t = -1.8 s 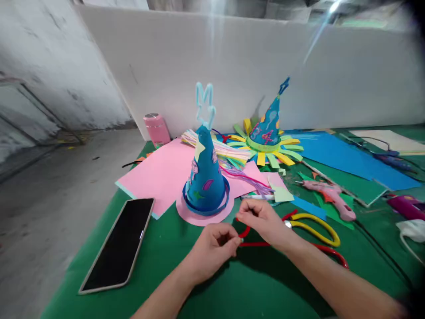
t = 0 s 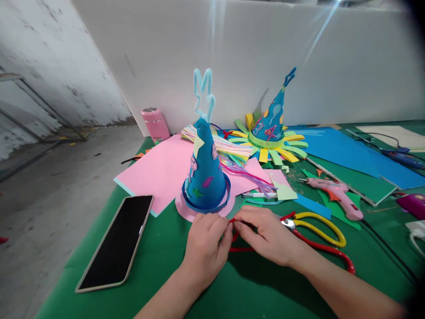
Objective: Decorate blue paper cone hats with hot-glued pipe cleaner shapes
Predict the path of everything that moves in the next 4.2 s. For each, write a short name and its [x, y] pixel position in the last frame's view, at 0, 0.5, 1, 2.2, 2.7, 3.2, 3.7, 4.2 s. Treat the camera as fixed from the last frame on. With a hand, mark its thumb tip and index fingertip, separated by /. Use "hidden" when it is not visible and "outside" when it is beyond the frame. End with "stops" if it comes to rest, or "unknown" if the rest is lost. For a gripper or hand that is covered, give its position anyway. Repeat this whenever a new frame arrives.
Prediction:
red pipe cleaner bent into a 2: [235, 236] [234, 235] [234, 232] [239, 226] [241, 223] [230, 209] [231, 211] [234, 213]
left hand: [229, 226]/[231, 234] [227, 226]/[229, 239] [228, 222]/[230, 233] [233, 224]/[231, 221] [240, 228]/[239, 236] [228, 217]/[231, 225] [232, 221]/[231, 231] [232, 224]/[230, 235]
right hand: [238, 224]/[239, 237] [238, 225]/[241, 239] [237, 220]/[239, 235] [239, 210]/[246, 222] [240, 208]/[247, 220] [241, 225]/[240, 229] [244, 225]/[240, 226] [246, 226]/[242, 226]

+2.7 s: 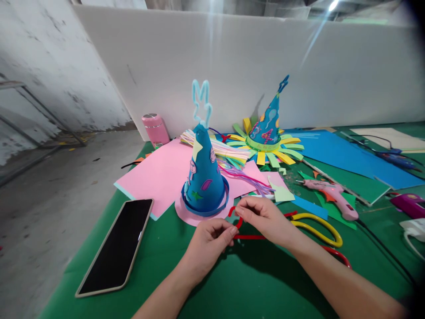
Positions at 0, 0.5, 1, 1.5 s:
red pipe cleaner bent into a 2: [239, 224] [228, 211] [229, 212] [233, 214]
left hand: [238, 229]/[238, 238] [226, 218]/[229, 226] [230, 222]/[229, 232] [230, 225]/[228, 236]
right hand: [238, 210]/[244, 221] [238, 226]/[238, 230] [242, 226]/[238, 227] [244, 226]/[240, 227]

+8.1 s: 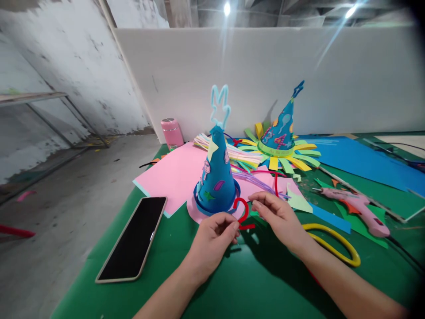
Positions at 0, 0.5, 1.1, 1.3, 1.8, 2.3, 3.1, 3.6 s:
red pipe cleaner bent into a 2: [245, 214] [198, 212] [221, 214] [232, 213] [242, 215] [238, 222] [238, 224] [233, 223]
left hand: [239, 225]/[240, 233] [190, 222]/[194, 225] [213, 223]/[216, 233] [224, 222]/[227, 229] [236, 226]/[241, 220] [235, 230]/[241, 233] [234, 232]/[239, 237] [231, 228]/[235, 234]
right hand: [254, 204]/[249, 202] [220, 177]/[232, 145] [233, 175]/[232, 165] [241, 212]/[237, 213] [248, 219]/[244, 223] [243, 226]/[240, 232] [243, 226]/[240, 231] [246, 219]/[237, 216]

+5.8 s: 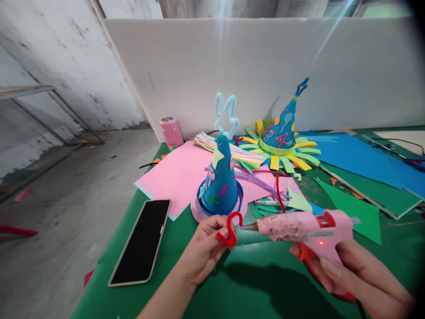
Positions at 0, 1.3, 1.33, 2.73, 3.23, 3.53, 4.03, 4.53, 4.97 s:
pink hot glue gun: [312, 232] [290, 243] [290, 243] hidden [306, 251] [305, 249] [302, 244] [301, 241] [310, 252]
right hand: [320, 256]/[303, 245] [294, 272]/[278, 254] [295, 272]/[279, 252] unknown

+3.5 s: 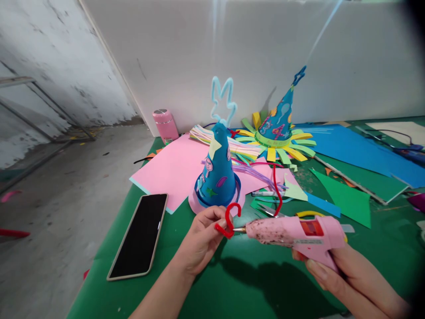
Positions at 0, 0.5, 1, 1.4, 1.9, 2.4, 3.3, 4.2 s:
red pipe cleaner bent into a 2: [229, 222] [230, 225] [230, 227] [229, 225] [231, 229] [231, 227] [233, 230] [229, 227]
pink hot glue gun: [303, 236] [300, 231] [298, 228] [307, 238] [299, 225] [303, 234] [302, 219] [305, 219]
left hand: [228, 221]/[226, 224] [229, 224]/[227, 227] [230, 228]/[227, 229] [228, 225]/[227, 228] [230, 229]/[229, 231] [231, 228]/[228, 229] [232, 228]/[232, 234] [229, 226]/[228, 232]
right hand: [309, 263]/[296, 248] [304, 259]/[291, 242] [303, 256]/[287, 231] [312, 270]/[293, 250] [305, 254]/[291, 238] [308, 263]/[295, 250] [309, 249]/[297, 240] [312, 244]/[305, 243]

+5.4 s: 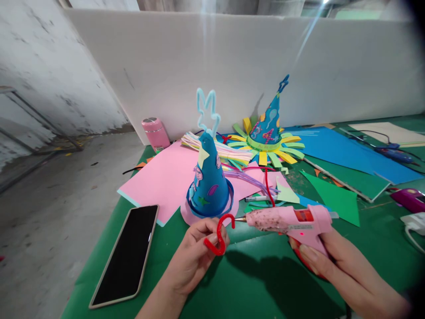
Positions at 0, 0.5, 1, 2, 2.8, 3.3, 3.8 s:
red pipe cleaner bent into a 2: [220, 235] [223, 235] [223, 235] [224, 239] [233, 244] [241, 245] [221, 211]
pink hot glue gun: [297, 223] [299, 229] [289, 240] [313, 210] [331, 187] [339, 207] [339, 207]
left hand: [218, 235]/[218, 240] [221, 236]/[220, 239] [222, 235]/[222, 239] [223, 239]/[223, 243] [236, 245]/[233, 251] [240, 250]/[242, 261] [225, 227]/[224, 232]
right hand: [303, 250]/[293, 245] [306, 255]/[291, 244] [299, 267]/[282, 233] [314, 235]/[308, 225] [338, 193]/[342, 193] [296, 185]/[293, 178] [245, 183]/[244, 168]

